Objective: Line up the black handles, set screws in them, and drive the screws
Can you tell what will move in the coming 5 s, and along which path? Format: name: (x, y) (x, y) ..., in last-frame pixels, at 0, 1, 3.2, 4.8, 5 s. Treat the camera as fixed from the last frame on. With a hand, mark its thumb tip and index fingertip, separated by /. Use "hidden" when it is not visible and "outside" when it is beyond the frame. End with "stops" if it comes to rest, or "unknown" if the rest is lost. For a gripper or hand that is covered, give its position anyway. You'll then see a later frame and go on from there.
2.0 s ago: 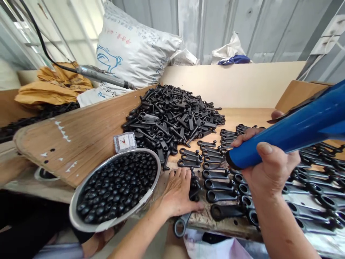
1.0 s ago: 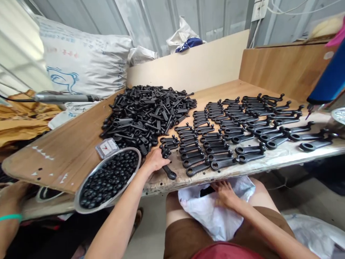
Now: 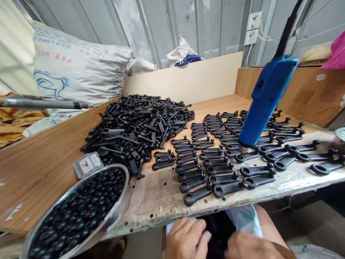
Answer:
white woven bag: (218, 248) (223, 238) stops
black crank handle: hidden (182, 207) (156, 195) stops
left hand: (202, 237)/(204, 229) (168, 214)/(171, 218) unknown

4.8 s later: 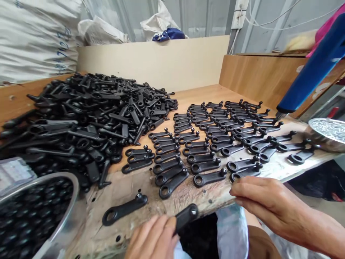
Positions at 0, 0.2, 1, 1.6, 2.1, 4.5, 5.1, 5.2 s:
blue electric screwdriver: (314, 66) hidden hidden hidden hidden (333, 80) (72, 123) (86, 132)
black crank handle: (125, 209) (125, 209) (143, 196) (127, 202) (139, 197) hidden hidden hidden
black crank handle: hidden (143, 222) (145, 209) (130, 215) (150, 206) hidden hidden hidden
black crank handle: (137, 166) (137, 166) (140, 166) (140, 175) (148, 186) hidden hidden hidden
black crank handle: (140, 158) (140, 158) (141, 158) (140, 167) (149, 178) hidden hidden hidden
right hand: (237, 195)/(236, 207) (203, 195)/(194, 204) (138, 164)/(144, 155) (142, 167)/(142, 170) (135, 164)/(137, 164) (299, 95)/(285, 90) (92, 157)/(121, 106) (98, 149)/(125, 113)

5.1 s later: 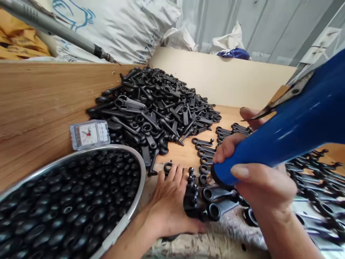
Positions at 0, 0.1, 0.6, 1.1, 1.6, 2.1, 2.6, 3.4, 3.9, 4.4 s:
blue electric screwdriver: (288, 129) (262, 136) (234, 141) (235, 138) (231, 146) (237, 147) (227, 139) (221, 144) (237, 142) (235, 137)
left hand: (204, 233)/(187, 171) (205, 231)/(187, 171) (207, 229)/(187, 171) (206, 229)/(187, 172) (207, 229)/(189, 172) (207, 227)/(188, 173) stops
right hand: (234, 158)/(243, 113) (226, 149)/(230, 118) (226, 150)/(219, 123) (221, 153)/(218, 125) (211, 164)/(216, 133) (233, 146)/(237, 119) (215, 147)/(216, 134) (202, 161)/(209, 130) (227, 146)/(230, 121) (218, 144)/(221, 131)

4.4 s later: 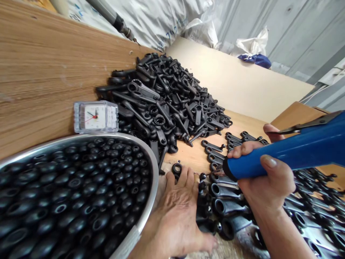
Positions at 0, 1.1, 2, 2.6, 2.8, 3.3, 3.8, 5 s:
blue electric screwdriver: (288, 153) (287, 154) (323, 187) (315, 189) (317, 194) (293, 197) outside (326, 198)
right hand: (261, 157)/(263, 141) (249, 160)/(256, 143) outside/(311, 143) (336, 212)/(300, 146) (335, 222)/(304, 150) (292, 229)/(269, 162) unknown

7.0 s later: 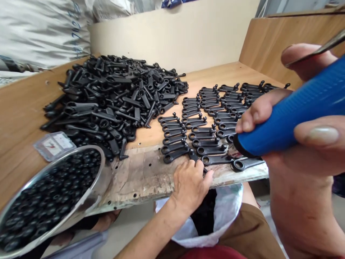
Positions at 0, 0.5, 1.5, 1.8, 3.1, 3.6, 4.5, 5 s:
blue electric screwdriver: hidden (254, 2) (221, 68) (203, 66) (204, 71) (200, 74) (207, 67) (203, 69)
black crank handle: (198, 163) (178, 160) (180, 158) (181, 157) stops
left hand: (207, 170)/(202, 172) (168, 175)/(176, 169) (187, 170)/(179, 138) (189, 167)/(181, 137) (190, 161)/(185, 134) stops

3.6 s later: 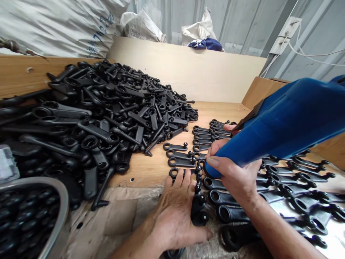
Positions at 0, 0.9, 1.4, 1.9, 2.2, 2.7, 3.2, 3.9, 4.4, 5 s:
blue electric screwdriver: (280, 126) (285, 119) (281, 121) (270, 128) (276, 124) (272, 136) (269, 137) (269, 139) (273, 155) (273, 157)
right hand: (208, 155)/(226, 129) (223, 139)/(234, 124) (215, 143)/(223, 139) (203, 151)/(222, 127) (218, 147)/(236, 120) (230, 164)/(231, 138) (226, 165)/(227, 139) (214, 172)/(224, 141) (230, 181)/(234, 139) (240, 184)/(234, 148)

